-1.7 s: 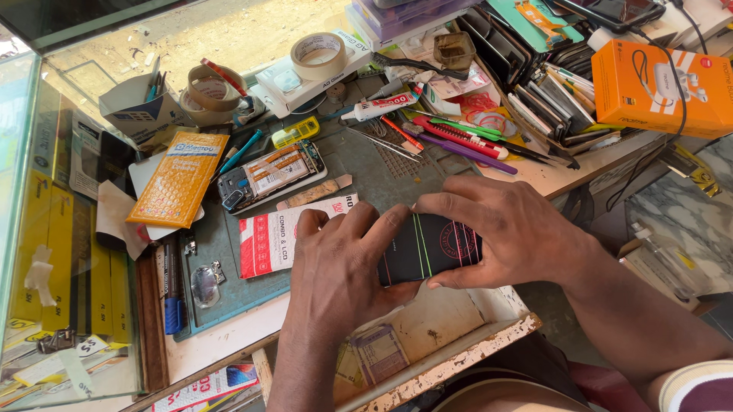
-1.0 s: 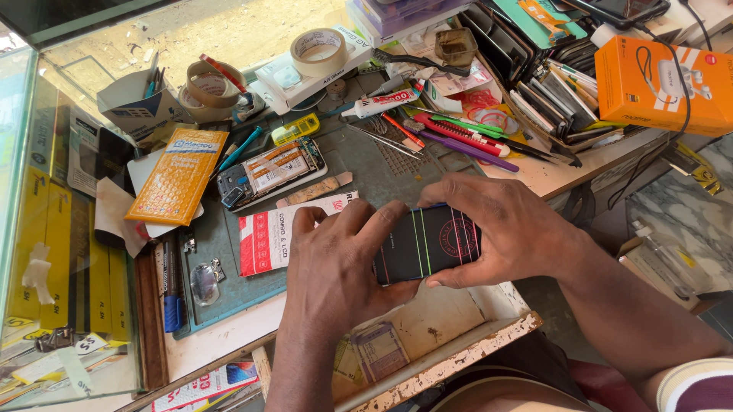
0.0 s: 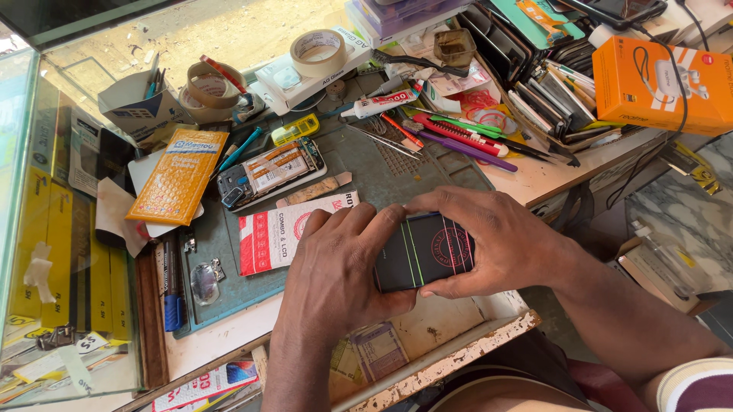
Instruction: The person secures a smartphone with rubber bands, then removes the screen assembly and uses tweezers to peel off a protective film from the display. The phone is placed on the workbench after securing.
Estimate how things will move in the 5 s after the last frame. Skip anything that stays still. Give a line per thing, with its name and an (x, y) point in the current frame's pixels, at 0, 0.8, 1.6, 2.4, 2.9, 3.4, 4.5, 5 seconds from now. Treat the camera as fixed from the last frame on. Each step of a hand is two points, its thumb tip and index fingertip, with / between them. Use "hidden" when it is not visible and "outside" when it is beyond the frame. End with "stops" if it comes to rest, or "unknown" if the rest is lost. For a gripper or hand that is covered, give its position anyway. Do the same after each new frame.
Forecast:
smartphone wrapped in rubber bands: (405, 253) (403, 250) (385, 193) (271, 168) (261, 159) (258, 186) (269, 192) (268, 193)
left hand: (403, 299)/(399, 215) (399, 293)/(393, 212) (349, 242)/(286, 140) (157, 218)/(195, 154) (205, 197)/(250, 156) (167, 206)/(228, 163) (172, 200)/(236, 160) (171, 202)/(234, 160)
right hand: (432, 291)/(414, 207) (427, 285)/(418, 207) (400, 233)/(408, 157) (304, 205)/(260, 118) (295, 213)/(256, 108) (311, 214)/(276, 178) (293, 171)/(262, 139) (315, 219)/(282, 199)

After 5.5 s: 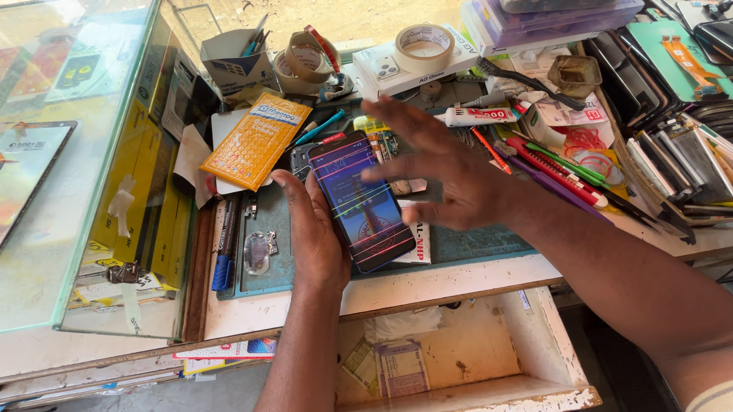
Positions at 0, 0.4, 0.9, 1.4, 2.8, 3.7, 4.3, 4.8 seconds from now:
smartphone wrapped in rubber bands: (361, 201) (361, 201) (354, 174) (368, 163) (374, 172) (374, 173) (377, 179) (379, 194)
left hand: (273, 179)/(339, 152) (273, 178)/(339, 151) (278, 186)/(327, 145) (294, 191)/(340, 145) (294, 168)/(322, 157) (346, 177)/(328, 161) (322, 171)/(320, 165) (294, 178)/(274, 149)
right hand: (403, 222)/(367, 183) (416, 238)/(374, 202) (387, 227)/(376, 131) (377, 221)/(382, 124) (393, 215)/(381, 133) (390, 217)/(382, 134) (394, 218)/(382, 135) (406, 247)/(378, 169)

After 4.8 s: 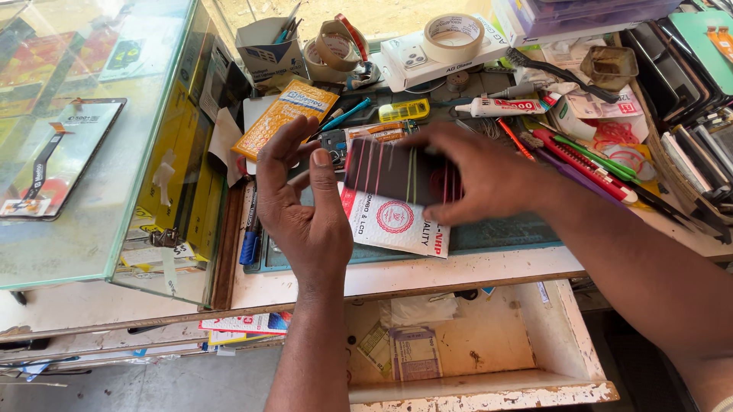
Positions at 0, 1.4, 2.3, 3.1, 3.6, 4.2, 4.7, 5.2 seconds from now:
smartphone wrapped in rubber bands: (402, 174) (402, 207) stops
phone screen assembly with flex cable: (62, 158) (62, 158) (49, 148) (421, 72) (437, 82) (403, 90) (396, 91) (399, 94)
left hand: (321, 151)/(304, 123) outside (136, 162)/(95, 139) (393, 126)/(409, 106) (410, 115)/(419, 100) (399, 120)/(378, 131) (384, 113)/(381, 124) (388, 119)/(391, 122)
right hand: (426, 227)/(401, 149) (434, 133)/(435, 126) (415, 162)/(421, 135) (426, 159)/(446, 80) (440, 135)/(441, 80) (457, 106)/(424, 108) (444, 120)/(418, 106) (438, 127)/(415, 105)

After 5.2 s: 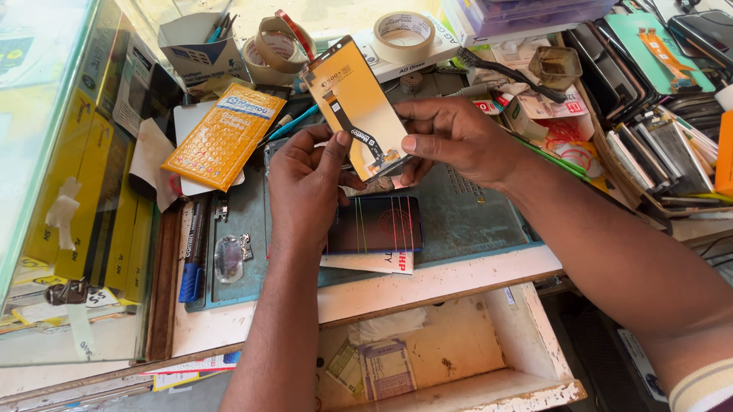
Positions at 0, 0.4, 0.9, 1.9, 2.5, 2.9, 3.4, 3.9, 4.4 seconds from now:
phone screen assembly with flex cable: (357, 110) (355, 107) (358, 109) (351, 93) (352, 93) (356, 94) (362, 102) (364, 101) (368, 92)
left hand: (345, 134)/(348, 137) (346, 139)/(344, 115) (350, 139)/(353, 116) (362, 149)/(323, 94) (351, 140)/(337, 112) (353, 140)/(338, 119) (357, 142)/(344, 124) (348, 140)/(343, 123) (355, 140)/(344, 111)
right hand: (401, 143)/(372, 117) (396, 139)/(372, 119) (405, 126)/(374, 116) (396, 132)/(374, 123) (395, 141)/(381, 131) (394, 145)/(389, 138) (391, 140)/(385, 143) (392, 137)/(388, 142) (399, 122)/(389, 127)

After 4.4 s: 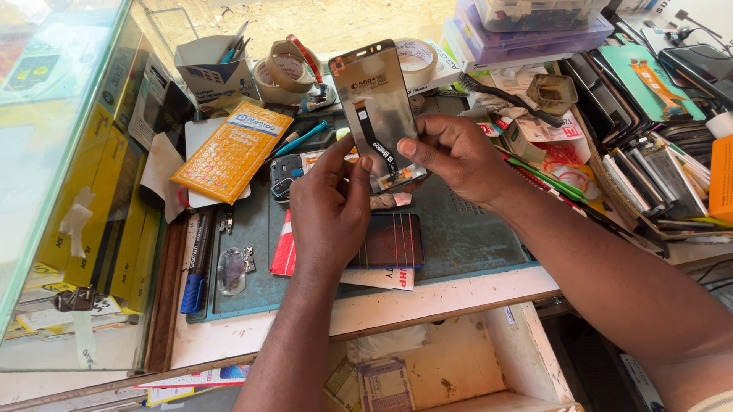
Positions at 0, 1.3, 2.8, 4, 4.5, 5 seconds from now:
phone screen assembly with flex cable: (378, 116) (373, 121) (370, 129) (381, 131) (377, 127) (358, 138)
left hand: (365, 160)/(355, 133) (383, 165)/(367, 133) (361, 155)/(353, 154) (371, 162)/(357, 154) (386, 164)/(348, 119) (351, 157)/(371, 149)
right hand: (407, 144)/(397, 148) (403, 144)/(383, 160) (398, 161)/(393, 160) (401, 150)/(404, 169) (395, 174)/(379, 153) (388, 200)/(375, 128)

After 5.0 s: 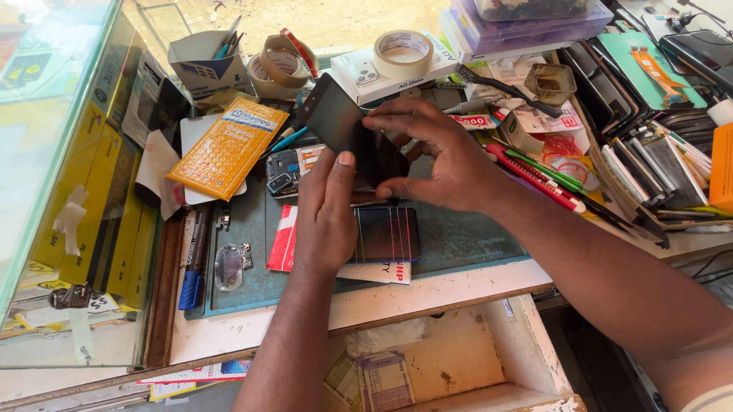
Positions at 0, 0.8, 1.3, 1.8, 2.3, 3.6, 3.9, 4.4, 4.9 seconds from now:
smartphone wrapped in rubber bands: (366, 235) (366, 235) (366, 235) (366, 235) (356, 236) (353, 246) stops
phone screen assembly with flex cable: (353, 133) (358, 135) (356, 137) (327, 146) (256, 150) (240, 145) (213, 140) (205, 138) (206, 135)
thin red tape roll: (299, 53) (299, 53) (299, 53) (299, 53) (299, 53) (299, 53) (299, 53) (270, 49) (269, 58)
left hand: (345, 151)/(367, 143) (345, 148)/(342, 139) (345, 149)/(318, 128) (319, 139)/(284, 105) (232, 152)/(227, 106) (272, 170)/(224, 109) (245, 165)/(201, 112) (237, 159)/(197, 110) (236, 153)/(194, 106)
right hand: (384, 195)/(370, 122) (396, 150)/(386, 113) (395, 153)/(384, 120) (379, 189)/(378, 174) (379, 280)/(344, 199) (403, 82)/(410, 53) (340, 70)/(348, 42) (292, 80)/(283, 65) (281, 73)/(273, 61)

